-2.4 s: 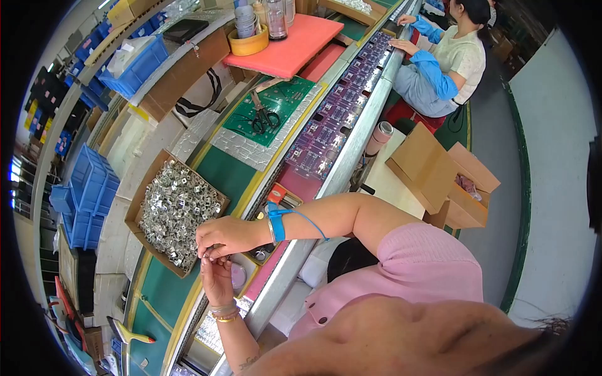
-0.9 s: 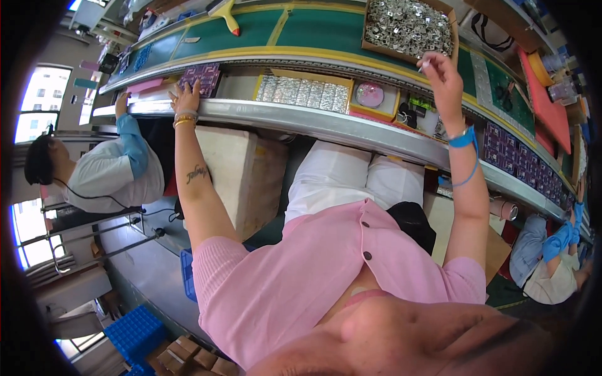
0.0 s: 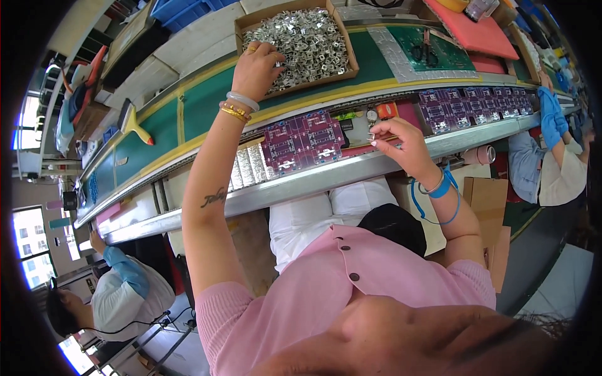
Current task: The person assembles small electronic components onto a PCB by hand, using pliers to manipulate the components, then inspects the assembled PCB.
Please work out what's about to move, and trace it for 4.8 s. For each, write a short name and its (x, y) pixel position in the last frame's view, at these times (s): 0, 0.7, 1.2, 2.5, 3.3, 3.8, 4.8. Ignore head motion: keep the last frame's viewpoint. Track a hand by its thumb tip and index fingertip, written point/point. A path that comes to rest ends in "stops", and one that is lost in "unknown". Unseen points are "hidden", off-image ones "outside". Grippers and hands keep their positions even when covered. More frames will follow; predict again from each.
small metal terminal: (277, 64) (273, 142) (290, 147) hidden hidden hidden hidden
left hand: (280, 68)/(282, 60) (272, 146)/(277, 139) (287, 151)/(287, 144) (292, 136)/(291, 132) (290, 135)/(287, 129) (287, 92)/(282, 87) (285, 137)/(290, 127)
right hand: (377, 143)/(375, 132) (327, 128)/(324, 120) (337, 72)/(333, 66) (330, 69)/(330, 60) (333, 61)/(327, 53) (336, 74)/(332, 63) (336, 163)/(331, 146)

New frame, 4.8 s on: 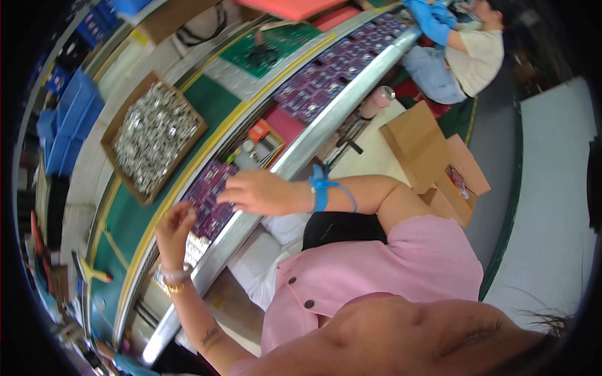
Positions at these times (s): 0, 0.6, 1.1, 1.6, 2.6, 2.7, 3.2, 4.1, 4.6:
purple circuit board panel: (211, 197) (211, 197) (207, 202) (208, 211) (246, 144) (253, 136) (287, 106) (312, 88) (312, 88)
left hand: (191, 216)/(190, 206) (209, 232)/(204, 227) (214, 228)/(210, 222) (198, 247)/(172, 243) outside outside outside (210, 191)/(204, 187) (213, 204)/(210, 205)
right hand: (240, 211)/(224, 203) (243, 191)/(228, 185) (243, 186)/(229, 180) (232, 200)/(219, 197) (245, 188)/(231, 170) (245, 190)/(231, 173) (268, 153)/(261, 137) (163, 192)/(166, 204) (170, 200)/(173, 207)

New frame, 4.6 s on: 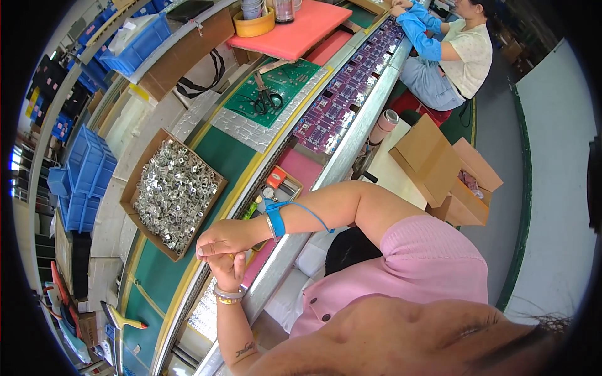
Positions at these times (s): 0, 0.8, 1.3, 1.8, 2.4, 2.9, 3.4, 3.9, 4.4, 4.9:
left hand: (244, 253)/(240, 253) (238, 248)/(238, 247) (255, 249)/(241, 240) (275, 236)/(253, 215) (254, 229)/(233, 208) (242, 231)/(220, 212) (209, 236)/(200, 224) (197, 240)/(190, 240) (197, 243)/(190, 242) (213, 238)/(204, 236)
right hand: (203, 255)/(205, 259) (203, 255)/(206, 253) (204, 252)/(206, 249) (214, 252)/(210, 246) (231, 288)/(187, 259) (236, 290)/(188, 255) (210, 246)/(178, 233) (213, 231)/(181, 245) (212, 228)/(185, 239) (250, 185)/(235, 153)

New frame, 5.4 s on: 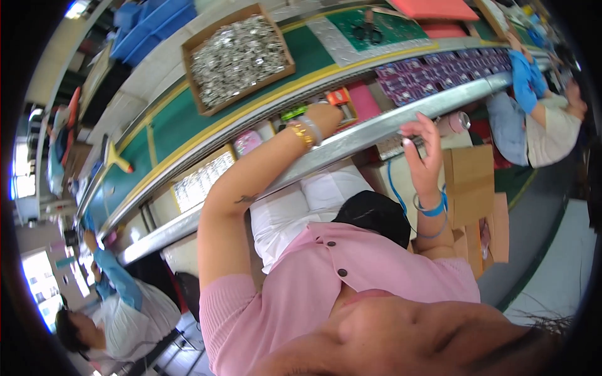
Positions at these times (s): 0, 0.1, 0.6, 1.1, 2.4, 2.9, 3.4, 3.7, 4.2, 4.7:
metal nail clipper: hidden hidden hidden (304, 116) (324, 154) (324, 170) (329, 175) (341, 174) (336, 178) (318, 182)
left hand: (333, 122)/(332, 123) (353, 129)/(342, 123) (354, 104)/(350, 98) (313, 120)/(306, 111) (312, 167)/(308, 149) (323, 174)/(316, 166) (335, 203)/(321, 168) (341, 199)/(332, 166) (338, 210)/(328, 169) (319, 217)/(297, 185)
right hand: (408, 143)/(417, 115) (411, 147)/(419, 121) (376, 118)/(372, 96) (321, 123)/(319, 110) (347, 149)/(350, 175) (331, 175)/(336, 175) (341, 172)/(347, 160) (359, 172)/(363, 161) (363, 167)/(365, 152) (371, 148)/(366, 164)

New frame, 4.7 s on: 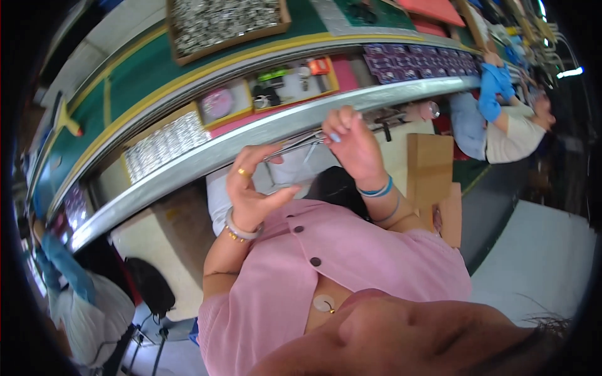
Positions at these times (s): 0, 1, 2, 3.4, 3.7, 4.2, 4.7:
metal nail clipper: (301, 145) (325, 152) (329, 155) (327, 158) (327, 157) (314, 153) (322, 150)
left hand: (300, 185)/(277, 148) (322, 187)/(305, 154) (322, 187)/(312, 161) (317, 188)/(309, 162) (316, 186)/(311, 162) (308, 182)/(295, 157) (317, 182)/(301, 155)
right hand: (362, 114)/(351, 130) (356, 125)/(348, 138) (359, 131)/(351, 142) (347, 132)/(347, 144) (348, 132)/(346, 143) (358, 122)/(349, 132) (346, 132)/(340, 136)

